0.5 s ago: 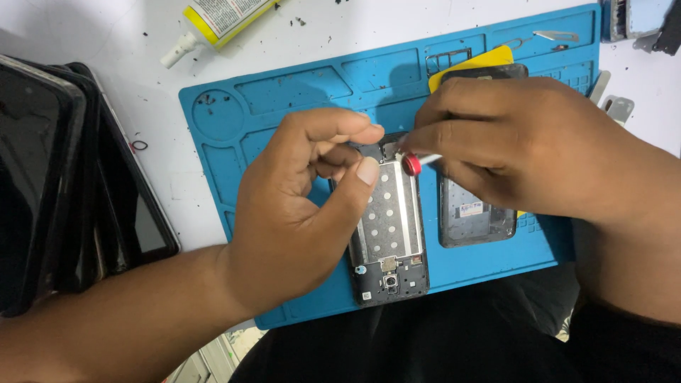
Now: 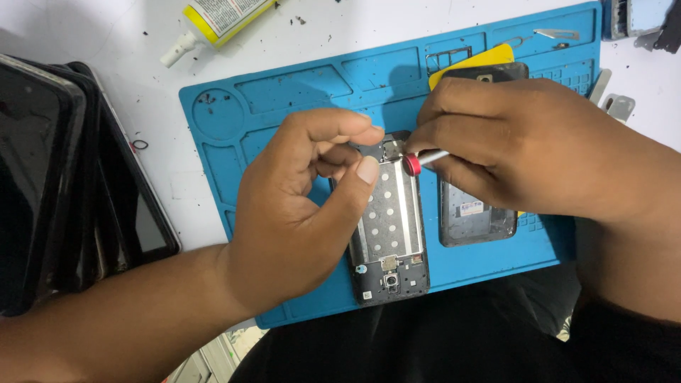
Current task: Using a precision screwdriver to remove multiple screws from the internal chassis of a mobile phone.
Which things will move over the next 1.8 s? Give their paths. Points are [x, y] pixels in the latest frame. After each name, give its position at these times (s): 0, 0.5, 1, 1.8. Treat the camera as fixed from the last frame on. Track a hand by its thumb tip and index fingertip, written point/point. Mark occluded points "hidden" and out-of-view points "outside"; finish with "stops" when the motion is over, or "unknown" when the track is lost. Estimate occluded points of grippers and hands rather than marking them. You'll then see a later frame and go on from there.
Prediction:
precision screwdriver with red cap: [429, 157] [432, 140] [427, 151] [455, 154]
left hand: [365, 167]/[367, 130] [364, 165]/[366, 131] [367, 167]/[371, 145] [373, 170]/[379, 165]
right hand: [436, 158]/[416, 144] [439, 150]/[423, 126] [433, 152]/[424, 140] [418, 176]/[400, 151]

